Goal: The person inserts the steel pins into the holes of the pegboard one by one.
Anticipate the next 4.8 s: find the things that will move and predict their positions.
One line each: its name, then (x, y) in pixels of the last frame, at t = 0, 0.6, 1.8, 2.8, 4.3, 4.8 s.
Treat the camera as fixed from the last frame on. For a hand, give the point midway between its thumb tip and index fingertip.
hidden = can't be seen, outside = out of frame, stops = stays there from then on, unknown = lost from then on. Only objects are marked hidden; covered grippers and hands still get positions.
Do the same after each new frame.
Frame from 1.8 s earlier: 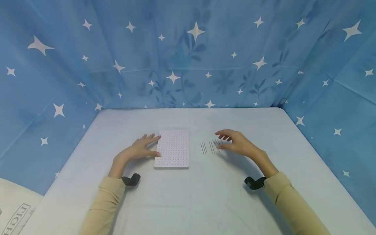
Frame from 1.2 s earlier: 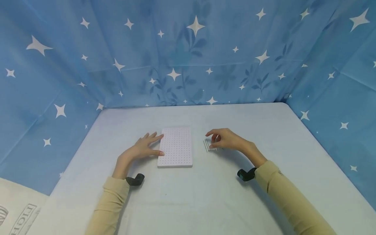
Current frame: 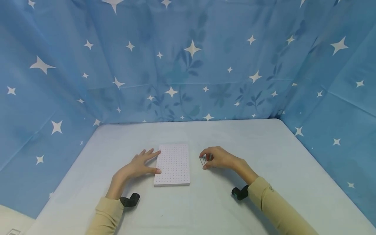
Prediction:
thin steel pin: (201, 162) (202, 160) (193, 150) (182, 147) (175, 147) (176, 147)
right hand: (204, 164) (204, 162) (196, 149) (185, 144) (178, 147) (179, 147)

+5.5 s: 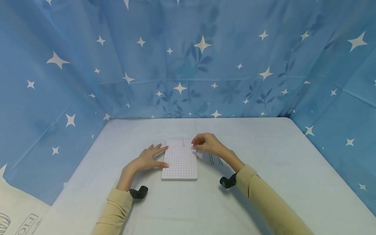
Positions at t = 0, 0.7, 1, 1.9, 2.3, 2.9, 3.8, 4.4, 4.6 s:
thin steel pin: (210, 159) (210, 159) (210, 159) (209, 157) (208, 158) (208, 158) (211, 155) (208, 151) (205, 149)
right hand: (196, 147) (208, 153) (211, 155) (212, 159) (212, 158) (211, 160) (213, 156) (210, 153) (208, 151)

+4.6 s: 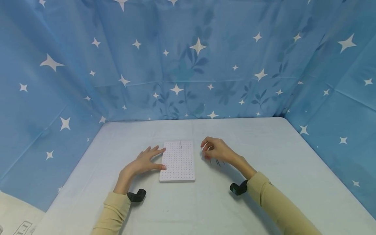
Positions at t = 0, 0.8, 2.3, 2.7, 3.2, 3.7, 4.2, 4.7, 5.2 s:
thin steel pin: (202, 150) (193, 146) (181, 146) stops
right hand: (205, 152) (196, 146) (185, 145) (185, 146) (184, 147) (190, 148) (202, 152) (210, 155) (212, 158)

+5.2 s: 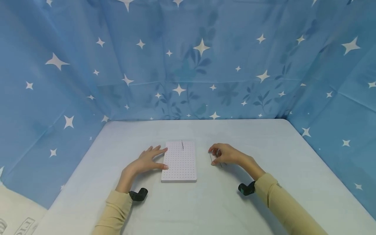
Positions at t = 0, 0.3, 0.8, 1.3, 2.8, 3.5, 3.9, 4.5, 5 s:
thin steel pin: (211, 158) (211, 158) (212, 154) (212, 150) (195, 147) (188, 147) (185, 147) stops
right hand: (213, 159) (214, 159) (214, 156) (214, 152) (198, 147) (192, 146) (189, 146) (188, 146) (186, 148)

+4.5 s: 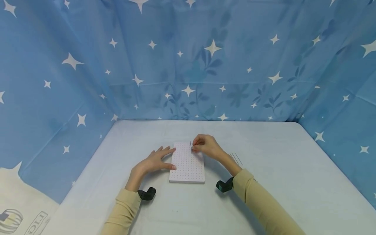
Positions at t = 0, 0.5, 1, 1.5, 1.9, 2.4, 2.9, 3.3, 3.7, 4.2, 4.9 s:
right hand: (196, 147) (195, 149) (195, 150) (195, 150) (204, 152) (217, 151) (226, 153) (229, 158) (231, 162) (229, 164) (229, 159)

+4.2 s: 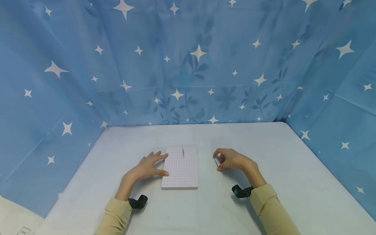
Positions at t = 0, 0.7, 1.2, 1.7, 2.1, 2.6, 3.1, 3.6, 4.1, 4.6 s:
thin steel pin: (216, 163) (216, 159) (214, 156) (207, 155) (200, 152) (190, 150) (188, 147) (186, 149) stops
right hand: (219, 165) (219, 161) (217, 155) (210, 153) (202, 150) (194, 148) (191, 145) (189, 149) (188, 150) (194, 151)

